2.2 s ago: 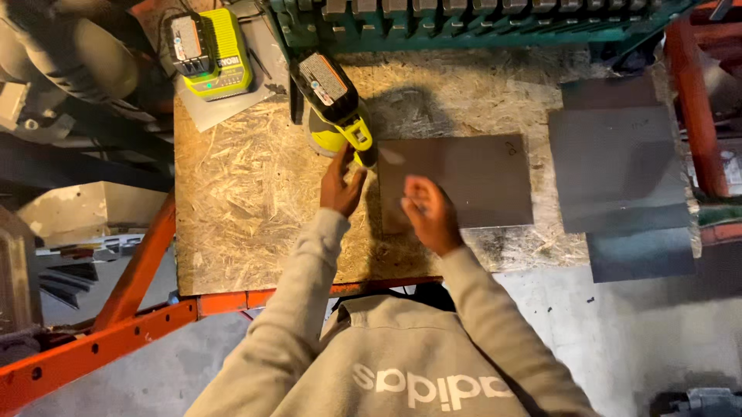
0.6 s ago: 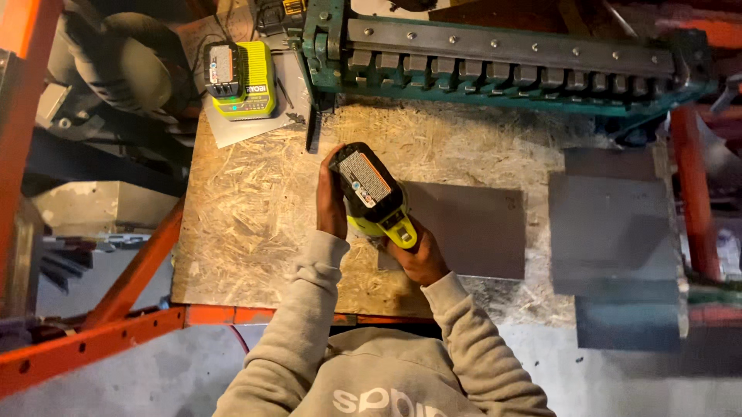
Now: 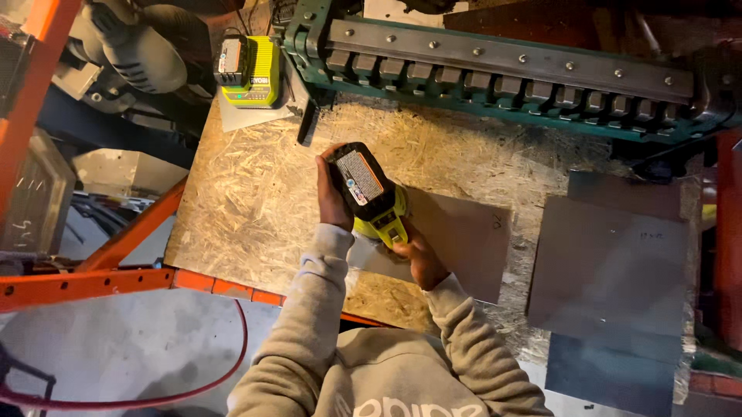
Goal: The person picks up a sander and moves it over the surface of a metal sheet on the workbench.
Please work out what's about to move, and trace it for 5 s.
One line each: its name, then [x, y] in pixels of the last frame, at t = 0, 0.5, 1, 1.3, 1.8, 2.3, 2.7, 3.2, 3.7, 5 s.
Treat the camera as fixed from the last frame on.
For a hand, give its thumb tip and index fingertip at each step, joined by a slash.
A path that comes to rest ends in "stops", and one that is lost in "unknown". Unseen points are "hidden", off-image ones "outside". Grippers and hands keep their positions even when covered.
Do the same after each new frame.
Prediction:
left hand: [316, 156]/[338, 143] [314, 155]/[339, 140] [325, 152]/[351, 140] [330, 151]/[355, 139] [334, 150]/[358, 138] [331, 150]/[356, 140] [331, 151]/[356, 141] [332, 156]/[357, 145] stops
right hand: [388, 242]/[380, 216] [406, 235]/[391, 215] [388, 236]/[374, 225] [366, 246]/[370, 225] [360, 244]/[384, 223] [367, 253]/[387, 236] [371, 260]/[391, 243] [369, 254]/[390, 240] [365, 261]/[387, 251] [369, 263]/[383, 258]

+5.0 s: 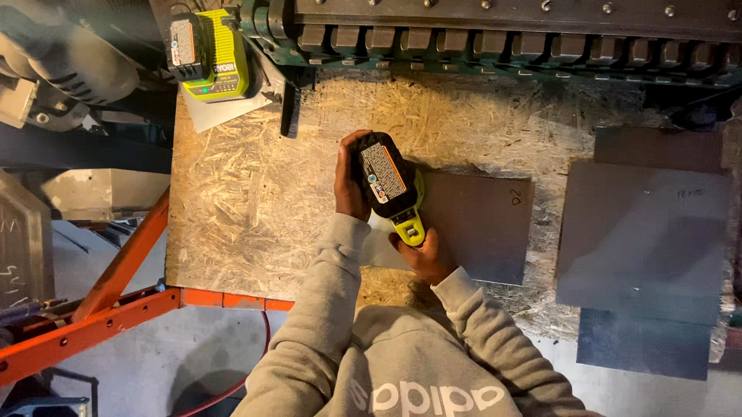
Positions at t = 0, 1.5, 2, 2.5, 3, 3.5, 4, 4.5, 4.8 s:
yellow-green cordless sander with black battery: [390, 190] [396, 187] [400, 183] [402, 182] [405, 181] [409, 182] [415, 183] [422, 183] [423, 182]
left hand: [340, 148]/[366, 130] [349, 146]/[374, 129] [354, 140]/[379, 123] [358, 142]/[382, 124] [361, 140]/[386, 123] [366, 138]/[389, 123] [374, 139]/[398, 124] [380, 140]/[403, 124] [383, 138]/[405, 123]
right hand: [385, 244]/[400, 239] [383, 236]/[406, 234] [394, 236]/[417, 209] [388, 230]/[410, 216] [392, 234]/[410, 218] [402, 237]/[415, 215] [405, 230]/[421, 207] [412, 229]/[423, 208] [413, 228]/[427, 205]

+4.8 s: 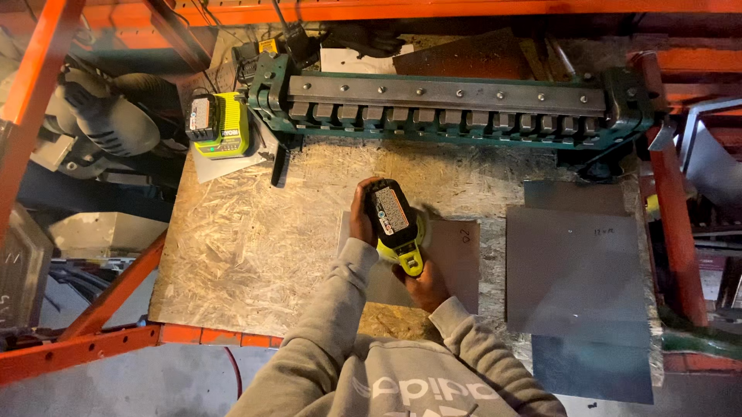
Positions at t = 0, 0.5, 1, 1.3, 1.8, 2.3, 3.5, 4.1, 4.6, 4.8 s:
yellow-green cordless sander with black battery: [395, 226] [397, 227] [402, 229] [404, 230] [407, 230] [411, 231] [424, 228] stops
left hand: [359, 186]/[378, 176] [361, 187]/[381, 175] [366, 190]/[385, 179] [370, 188]/[390, 178] [373, 189]/[393, 178] [377, 186]/[398, 178] [393, 183]/[414, 176] [390, 187]/[409, 176] stops
right hand: [389, 270]/[401, 250] [387, 275]/[403, 257] [393, 272]/[403, 252] [396, 269]/[404, 250] [403, 275]/[417, 259] [404, 268]/[410, 251] [415, 269]/[424, 253] [421, 268]/[426, 253] [422, 275]/[430, 259] [418, 269]/[425, 253]

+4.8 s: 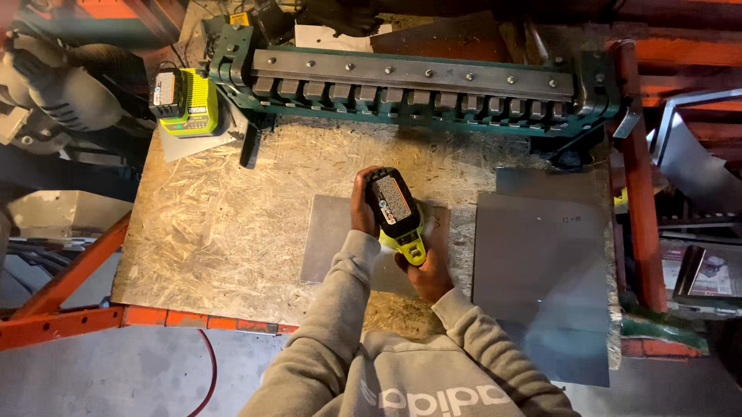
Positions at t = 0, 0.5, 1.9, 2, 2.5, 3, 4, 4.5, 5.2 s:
yellow-green cordless sander with black battery: [397, 214] [399, 214] [415, 215] [415, 216] [418, 218] [420, 223] [427, 221] stops
left hand: [359, 175]/[378, 164] [363, 175]/[381, 163] [381, 173]/[401, 164] [382, 173]/[401, 163] [383, 174]/[402, 164] [387, 179]/[406, 169] [397, 178]/[416, 169] stops
right hand: [390, 255]/[397, 239] [389, 264]/[401, 243] [411, 255]/[416, 238] [411, 254]/[416, 238] [413, 256]/[419, 241] [414, 261]/[422, 245] [420, 261]/[426, 245] [420, 261]/[427, 249] [421, 262]/[428, 251]

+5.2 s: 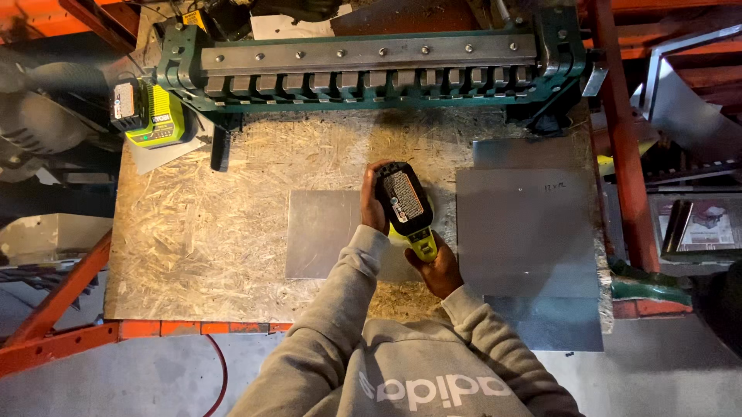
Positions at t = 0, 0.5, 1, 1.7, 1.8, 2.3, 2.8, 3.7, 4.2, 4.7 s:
yellow-green cordless sander with black battery: [407, 211] [407, 213] [407, 216] [408, 220] [408, 220] [407, 223] [402, 223] [395, 224] [391, 225] [387, 224]
left hand: [371, 171]/[390, 159] [370, 173]/[389, 161] [369, 175]/[389, 163] [369, 179]/[388, 167] [369, 178]/[388, 166] [369, 181]/[388, 169] [362, 183]/[382, 171] [357, 182]/[377, 171] [352, 181]/[373, 170] [347, 182]/[368, 170]
right hand: [404, 251]/[410, 238] [405, 251]/[412, 240] [404, 255]/[410, 244] [404, 260]/[413, 249] [404, 260]/[411, 249] [403, 263]/[410, 251] [395, 264]/[402, 250] [389, 263]/[396, 251] [385, 262]/[391, 251] [378, 262]/[384, 251]

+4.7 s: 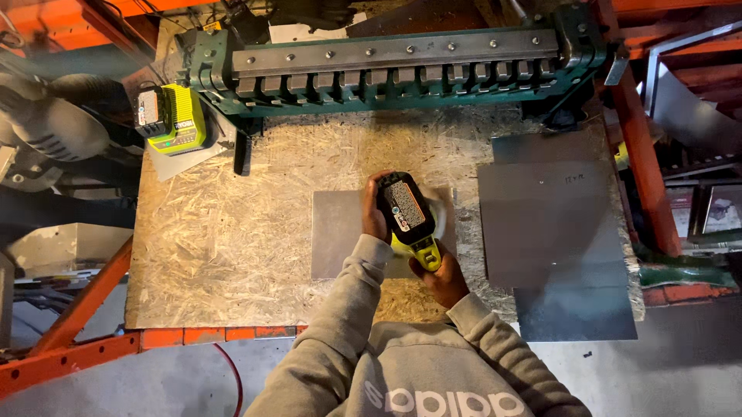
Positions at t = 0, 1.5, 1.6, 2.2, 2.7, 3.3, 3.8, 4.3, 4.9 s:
yellow-green cordless sander with black battery: [410, 220] [397, 220] [396, 220] [392, 219] [388, 221] [384, 222] [378, 222] [378, 225] [371, 226]
left hand: [371, 180]/[390, 168] [358, 180]/[378, 168] [358, 180]/[378, 168] [351, 179]/[371, 167] [348, 182]/[368, 170] [344, 181]/[364, 170] [336, 183]/[355, 171] [337, 187]/[356, 175] [329, 186]/[349, 175]
right hand: [403, 258]/[408, 247] [388, 259]/[396, 247] [391, 259]/[398, 248] [386, 259]/[394, 245] [386, 262]/[390, 245] [378, 265]/[388, 249] [380, 264]/[385, 248] [379, 266]/[385, 249] [370, 266]/[376, 252]

